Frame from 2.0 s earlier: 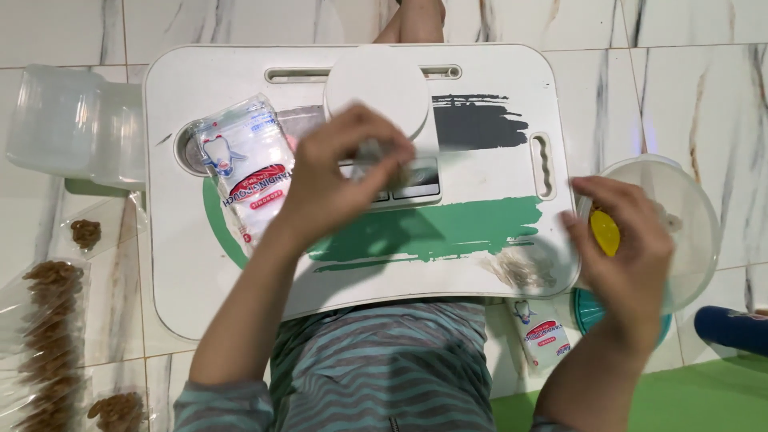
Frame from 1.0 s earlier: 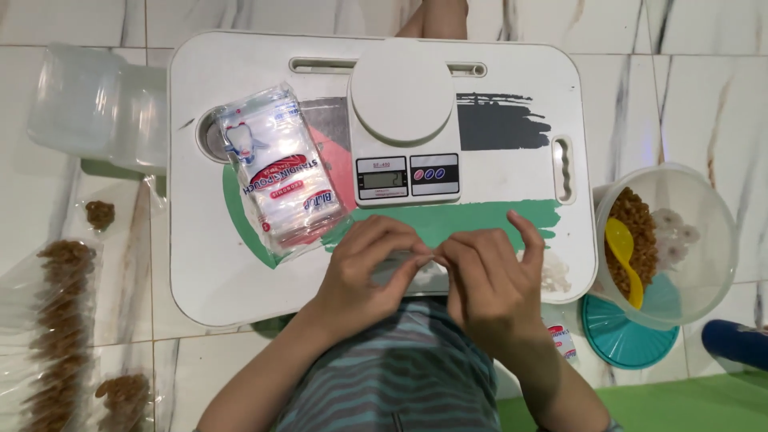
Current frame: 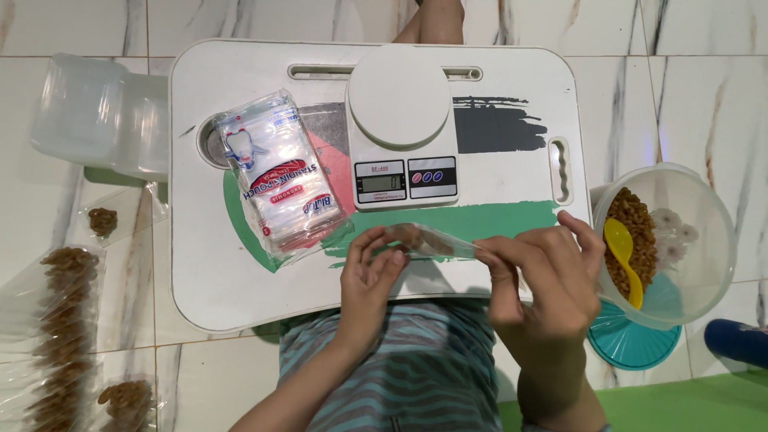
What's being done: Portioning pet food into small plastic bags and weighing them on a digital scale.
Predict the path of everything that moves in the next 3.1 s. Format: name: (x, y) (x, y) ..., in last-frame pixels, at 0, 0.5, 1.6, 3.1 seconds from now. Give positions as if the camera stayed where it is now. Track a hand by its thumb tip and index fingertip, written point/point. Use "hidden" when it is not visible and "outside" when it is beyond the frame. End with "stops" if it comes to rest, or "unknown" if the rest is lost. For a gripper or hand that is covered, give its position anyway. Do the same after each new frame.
small clear bag of kibble: (422, 244) (422, 242) (422, 247) (70, 359)
left hand: (399, 257)/(384, 231) (396, 253)/(393, 261) (395, 260)/(391, 266) (182, 339)/outside
right hand: (489, 242)/(485, 252) (491, 241)/(487, 245) (484, 234)/(477, 243) (333, 294)/(322, 259)

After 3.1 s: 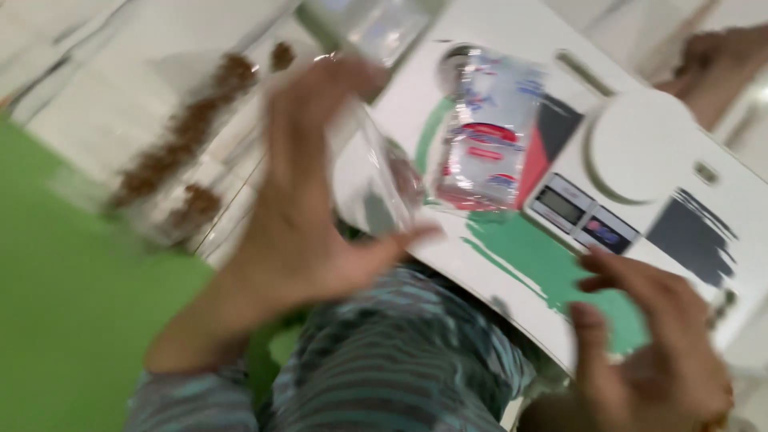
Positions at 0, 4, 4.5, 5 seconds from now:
small clear bag of kibble: (386, 178) (171, 210) stops
left hand: (448, 227)/(370, 81) (211, 197)/(214, 178) (208, 198)/(212, 176) (249, 194)/(245, 185)

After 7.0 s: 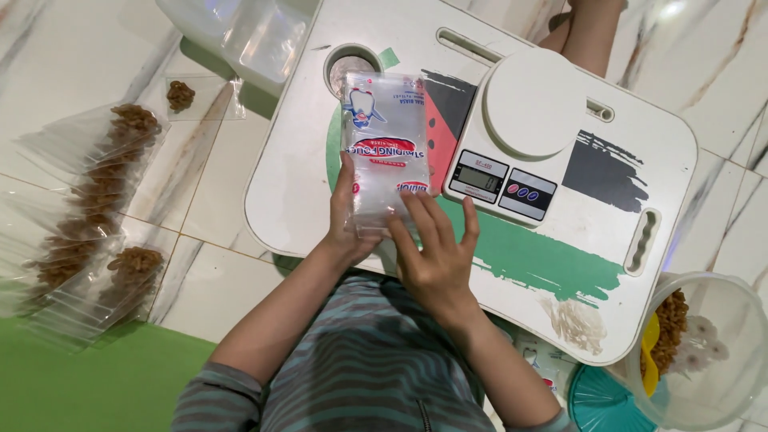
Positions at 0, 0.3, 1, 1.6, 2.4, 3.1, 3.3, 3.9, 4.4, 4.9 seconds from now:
printed pack of plastic pouches: (386, 151) (396, 152) (396, 150) (413, 149) stops
clear zip pouch: hidden hidden (426, 239) (482, 264) (495, 233) (510, 215) (493, 212) (490, 222) (499, 228) (500, 204)
left hand: (340, 152)/(398, 148) (359, 148)/(409, 150) (365, 152)/(372, 160) (476, 269)/(482, 249) (520, 289)/(518, 259) (505, 290)/(507, 269) (496, 284)/(502, 271) (490, 269)/(478, 271) (500, 267)/(490, 274) (518, 261)/(505, 267)
right hand: (394, 224)/(391, 217) (386, 226)/(383, 218) (474, 264)/(450, 256) (506, 253)/(490, 264) (524, 271)/(520, 272) (497, 282)/(506, 283) (496, 285)/(505, 281) (501, 273)/(511, 260) (503, 270)/(526, 284) (525, 258)/(520, 253)

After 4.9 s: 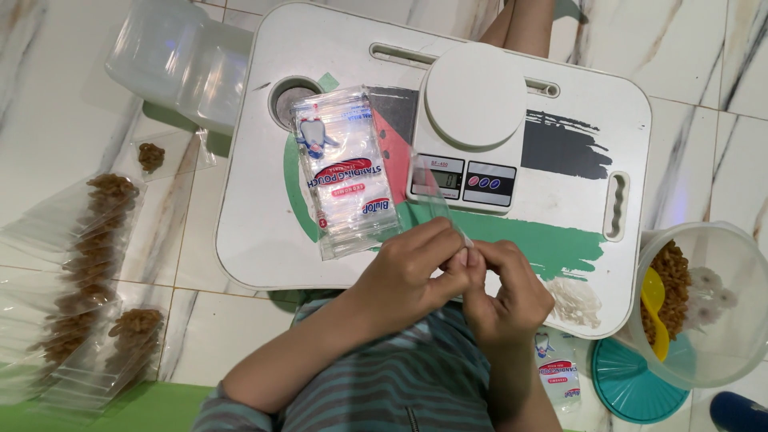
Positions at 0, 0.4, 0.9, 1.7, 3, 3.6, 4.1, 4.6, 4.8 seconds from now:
clear zip pouch: (437, 206) (440, 201) (439, 205) (462, 206) (467, 227) (467, 230) (467, 230) (467, 234) (467, 237)
left hand: (464, 258)/(452, 266) (469, 250)/(461, 267) (451, 229)/(437, 253) (452, 236)/(461, 213) (402, 189)/(404, 186) (403, 192)/(399, 184) (408, 190)/(403, 189) (399, 205)/(410, 206) (396, 211)/(411, 211)
right hand: (470, 254)/(466, 249) (492, 240)/(482, 242) (459, 227)/(457, 233) (460, 224)/(484, 191) (514, 266)/(502, 249) (502, 261)/(495, 252) (500, 262)/(494, 252) (506, 264)/(495, 257) (511, 263)/(500, 260)

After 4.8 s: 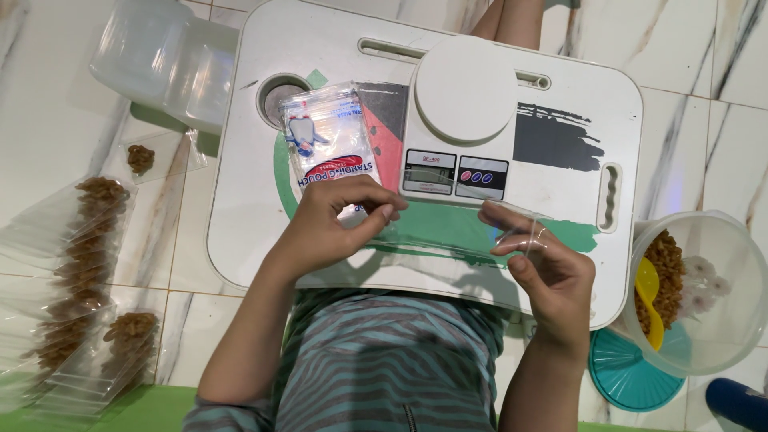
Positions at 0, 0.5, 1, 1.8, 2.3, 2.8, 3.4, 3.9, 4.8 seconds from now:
clear zip pouch: (460, 233) (458, 203) (451, 193) (442, 187) (440, 184) (443, 182) (443, 178) (433, 179) (434, 183)
left hand: (388, 208)/(403, 208) (390, 179)/(384, 163) (393, 173)/(386, 168) (373, 163)/(379, 158) (367, 156)/(377, 149) (375, 155)/(380, 148) (381, 144)/(382, 143) (369, 146)/(374, 146) (369, 146)/(369, 151)
right hand: (504, 257)/(493, 255) (502, 230)/(487, 230) (483, 225)/(475, 225) (470, 219)/(468, 219) (468, 221)/(465, 224) (472, 217)/(469, 216) (470, 215)/(467, 216) (461, 214)/(458, 212) (452, 229)/(454, 225)

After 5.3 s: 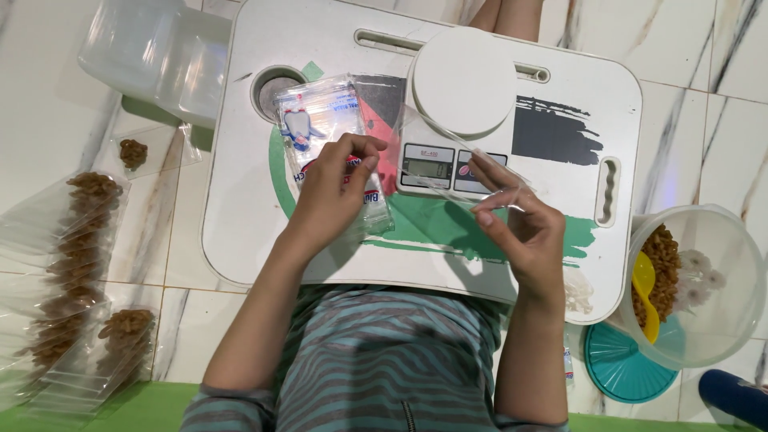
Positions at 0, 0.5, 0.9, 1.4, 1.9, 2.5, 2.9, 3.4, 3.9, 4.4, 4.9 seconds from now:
clear zip pouch: (454, 168) (445, 167) (451, 162) (439, 163) (469, 215) (422, 194) (420, 196) (417, 196) (430, 209) (490, 225) (495, 209)
yellow plastic scoop: (644, 287) (644, 287) (644, 287) (644, 287) (644, 287) (647, 289) (662, 291) (688, 284) (699, 275) (614, 219) (598, 202)
left hand: (376, 159)/(379, 154) (377, 155)/(376, 151) (389, 161)/(384, 151) (380, 168)/(367, 145) (463, 221)/(492, 169) (440, 209)/(422, 145) (433, 212)/(418, 149) (432, 217)/(418, 149) (449, 231)/(449, 162) (507, 252)/(501, 179) (513, 238)/(498, 172)
right hand: (471, 216)/(472, 213) (466, 213)/(466, 210) (472, 213)/(472, 209) (469, 212)/(469, 209) (457, 240)/(455, 217) (658, 295)/(662, 304) (658, 313)/(664, 320) (685, 315)/(674, 329) (706, 314)/(689, 317) (666, 268)/(652, 260) (640, 261)/(656, 251)

